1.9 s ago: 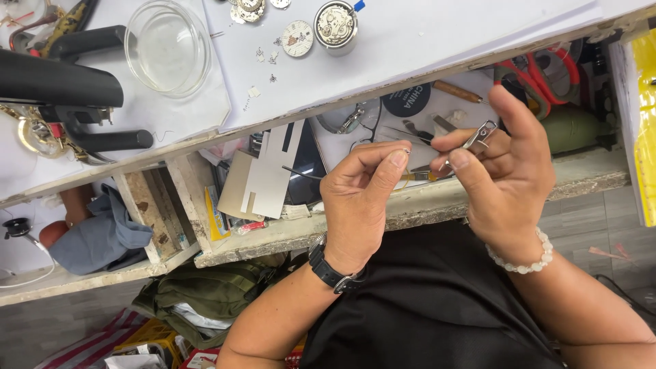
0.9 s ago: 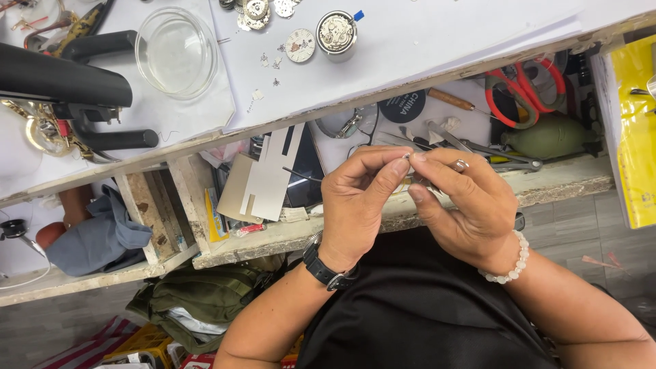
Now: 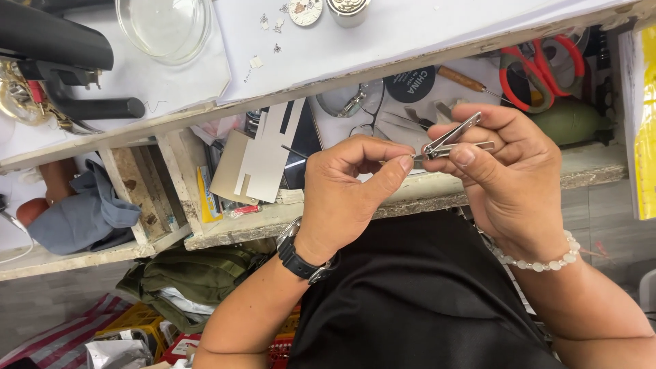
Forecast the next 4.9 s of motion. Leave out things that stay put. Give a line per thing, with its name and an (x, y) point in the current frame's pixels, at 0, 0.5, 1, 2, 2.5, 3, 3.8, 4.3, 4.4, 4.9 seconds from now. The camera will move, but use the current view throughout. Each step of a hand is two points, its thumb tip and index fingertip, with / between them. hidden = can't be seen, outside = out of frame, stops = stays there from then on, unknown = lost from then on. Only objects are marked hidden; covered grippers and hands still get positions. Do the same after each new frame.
tiny metal watch part: (417, 157) (419, 158) (420, 157) (424, 155) (424, 157) (424, 159) (431, 152) stops
left hand: (407, 161)/(408, 155) (411, 161)/(413, 161) (413, 161)/(415, 161) (415, 161)/(417, 163) (416, 161)/(418, 163) (417, 164)/(417, 164) (423, 158)/(426, 154) stops
right hand: (455, 149)/(458, 114) (443, 155)/(453, 125) (443, 149)/(453, 126) (444, 145)/(456, 125) (445, 146)/(458, 127) (449, 145)/(459, 130) (461, 147)/(466, 124) (461, 145)/(466, 124) stops

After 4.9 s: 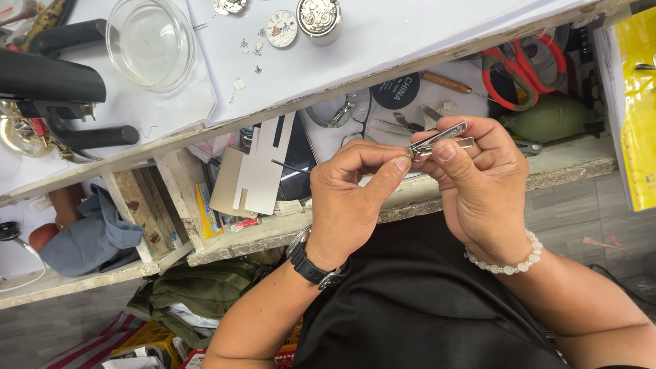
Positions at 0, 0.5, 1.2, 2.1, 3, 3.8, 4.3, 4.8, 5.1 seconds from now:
silver nail clipper: (439, 141) (442, 143) (439, 144) (440, 143) (447, 139) (442, 149) (437, 155) stops
right hand: (441, 146)/(445, 127) (447, 146)/(449, 131) (439, 147)/(444, 129) (441, 144)/(446, 128) (458, 136)/(450, 98) (407, 153)/(413, 148) (405, 159)/(410, 146) (405, 160)/(408, 154) (443, 151)/(431, 132)

